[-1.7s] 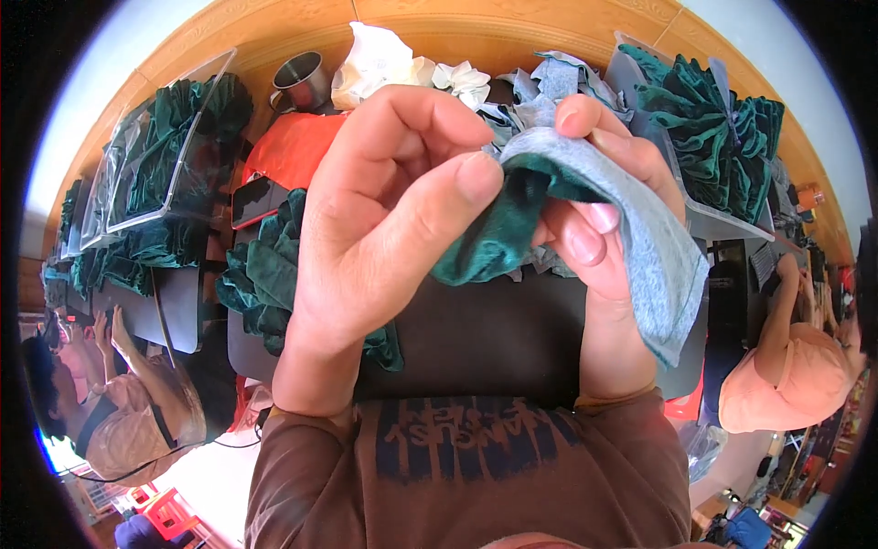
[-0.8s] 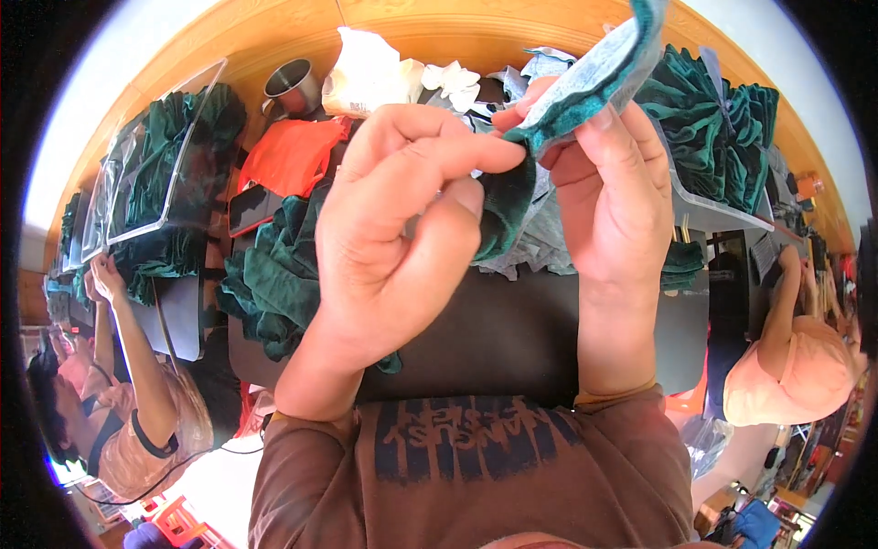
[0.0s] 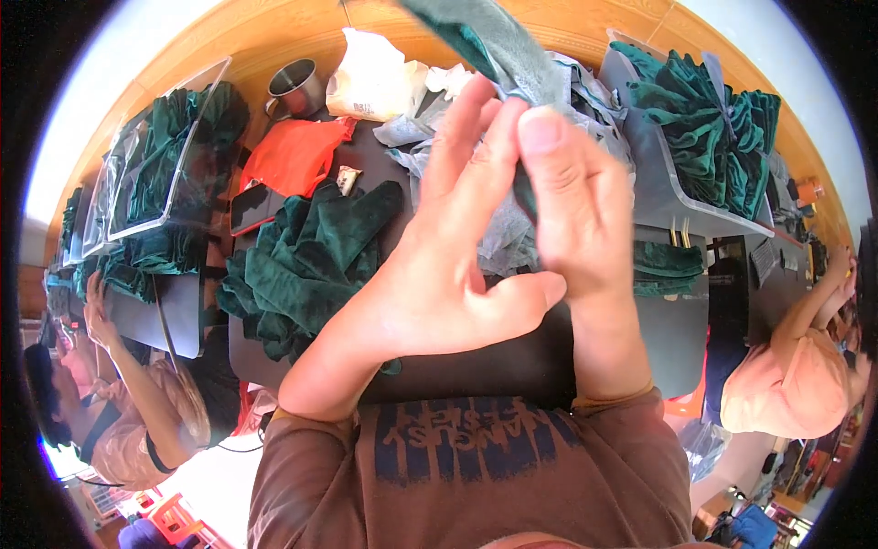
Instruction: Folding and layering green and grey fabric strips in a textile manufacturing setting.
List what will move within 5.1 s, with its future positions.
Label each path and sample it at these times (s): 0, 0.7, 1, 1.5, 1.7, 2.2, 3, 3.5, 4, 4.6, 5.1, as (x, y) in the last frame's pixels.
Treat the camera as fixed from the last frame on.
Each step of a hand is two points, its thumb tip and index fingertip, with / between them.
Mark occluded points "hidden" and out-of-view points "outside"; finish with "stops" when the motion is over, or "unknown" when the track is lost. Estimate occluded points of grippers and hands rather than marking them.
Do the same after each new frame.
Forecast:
green velvet fabric strip with grey backing: (519, 75) (532, 116) (524, 104) (532, 127) (547, 150) (497, 125) (490, 140) (520, 149) (461, 166) (467, 199) (494, 188)
left hand: (532, 279)/(501, 108) (479, 268)/(538, 129) (531, 243)/(532, 117) (460, 158)/(500, 114) (483, 172)/(522, 124) (405, 148)/(463, 106) (415, 132)/(466, 104) (430, 139)/(502, 120) (476, 208)/(493, 155) (472, 265)/(504, 192) (492, 236)/(514, 186)
right hand: (532, 120)/(497, 162) (672, 111)/(528, 106) (567, 108)/(462, 108) (558, 137)/(491, 97) (600, 112)/(525, 83) (479, 147)/(416, 135) (467, 158)/(431, 146) (508, 168)/(451, 109) (479, 239)/(452, 112) (507, 206)/(478, 153) (522, 186)/(521, 141)

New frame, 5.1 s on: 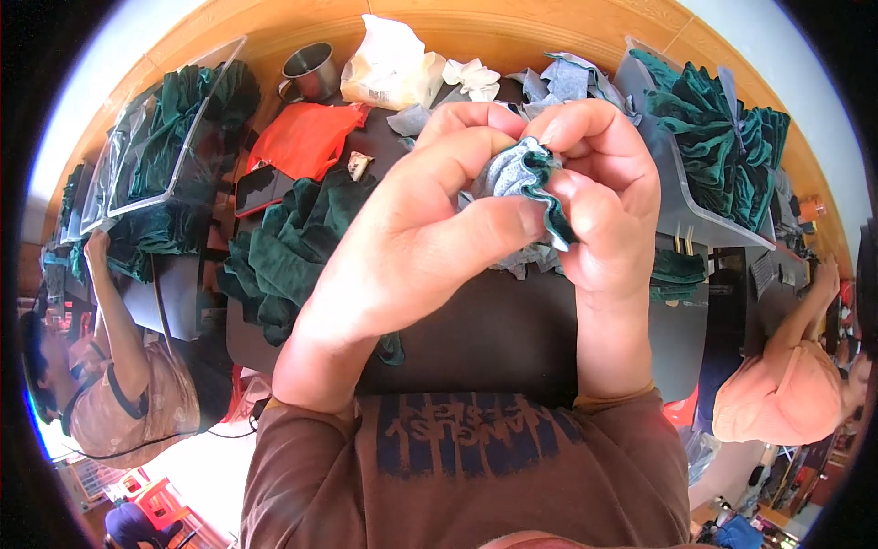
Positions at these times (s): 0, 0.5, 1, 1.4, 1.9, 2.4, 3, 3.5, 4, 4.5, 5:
green velvet fabric strip with grey backing: (521, 178) (499, 154) (485, 146) (518, 160) (486, 143) (460, 131) (542, 135) (516, 172) (508, 148) (478, 169) (513, 176)
left hand: (517, 226)/(538, 178) (486, 167)/(476, 137) (463, 154)/(469, 132) (481, 210)/(513, 135) (469, 156)/(465, 126) (457, 141)/(430, 128) (484, 189)/(509, 127) (475, 130)/(487, 121) (313, 82)/(396, 69) (368, 62)/(376, 68) (442, 84)/(471, 94)
right hand: (550, 179)/(552, 135) (517, 181)/(531, 142) (506, 199)/(511, 128) (537, 182)/(551, 119) (515, 198)/(522, 189) (502, 182)/(501, 96) (570, 117)/(562, 86) (553, 138)/(517, 112) (679, 110)/(633, 97) (566, 122)/(577, 111) (527, 138)/(520, 116)

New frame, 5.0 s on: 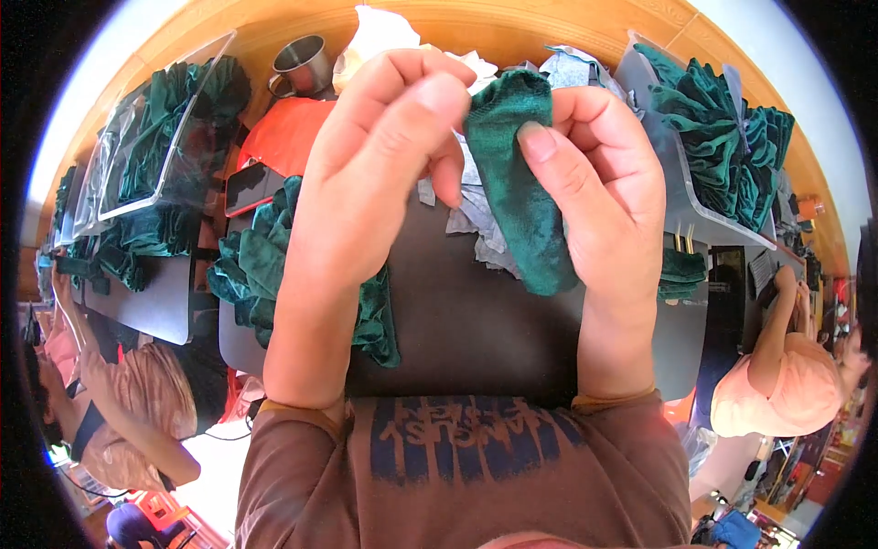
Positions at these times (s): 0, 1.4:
green velvet fabric strip with grey backing: (519, 178) (538, 169)
left hand: (442, 77)/(472, 88) (503, 147)/(506, 143)
right hand: (534, 137)/(526, 113) (552, 181)/(545, 157)

